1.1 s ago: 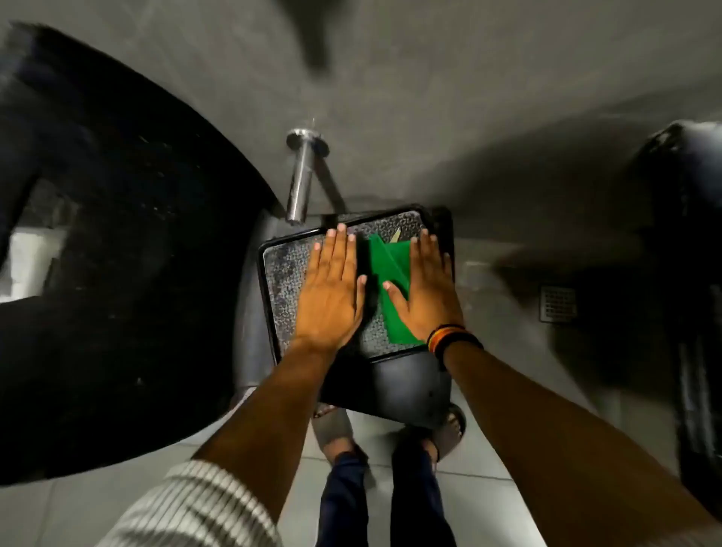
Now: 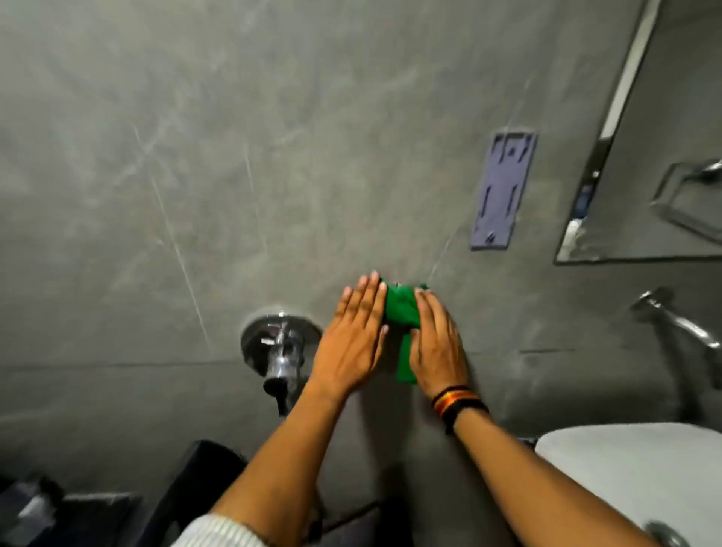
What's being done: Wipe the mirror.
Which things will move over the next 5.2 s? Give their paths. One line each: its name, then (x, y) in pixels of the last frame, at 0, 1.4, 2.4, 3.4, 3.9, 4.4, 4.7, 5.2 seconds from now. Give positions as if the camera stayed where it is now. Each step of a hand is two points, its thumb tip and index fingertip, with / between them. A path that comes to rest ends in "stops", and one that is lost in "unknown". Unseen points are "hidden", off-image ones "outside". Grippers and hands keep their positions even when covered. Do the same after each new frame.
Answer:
green cloth: (406, 324) (588, 209) outside outside outside outside (695, 186) outside
left hand: (382, 326)/(376, 286) (528, 58)/outside (526, 65)/outside (518, 72)/outside (500, 83)/(502, 12) (525, 71)/outside (531, 65)/outside (533, 61)/outside
right hand: (418, 336)/(420, 296) (575, 233)/(599, 194) outside outside outside outside (679, 187)/(718, 177) outside

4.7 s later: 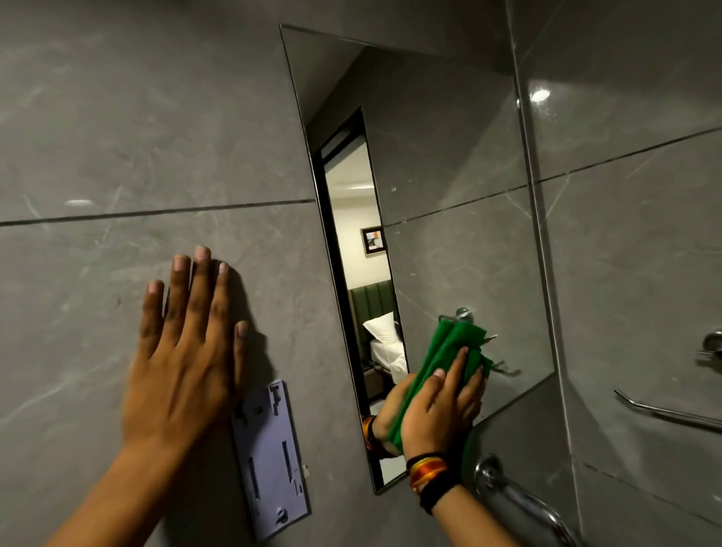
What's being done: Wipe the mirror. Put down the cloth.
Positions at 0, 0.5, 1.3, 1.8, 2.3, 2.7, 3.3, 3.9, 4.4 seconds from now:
green cloth: (449, 372) (410, 163) (331, 181) (142, 197) (172, 227) (231, 257) (229, 267) outside outside
left hand: (239, 323)/(213, 258) (235, 322)/(206, 258) (214, 320)/(182, 260) (175, 274)/(146, 174) (146, 280)/(85, 103) outside outside outside outside
right hand: (439, 373)/(462, 353) (396, 157)/(420, 132) (352, 188)/(322, 138) (131, 140)/(165, 128) (140, 89)/(161, 152) (251, 291)/(231, 171) (263, 285)/(223, 152) outside outside

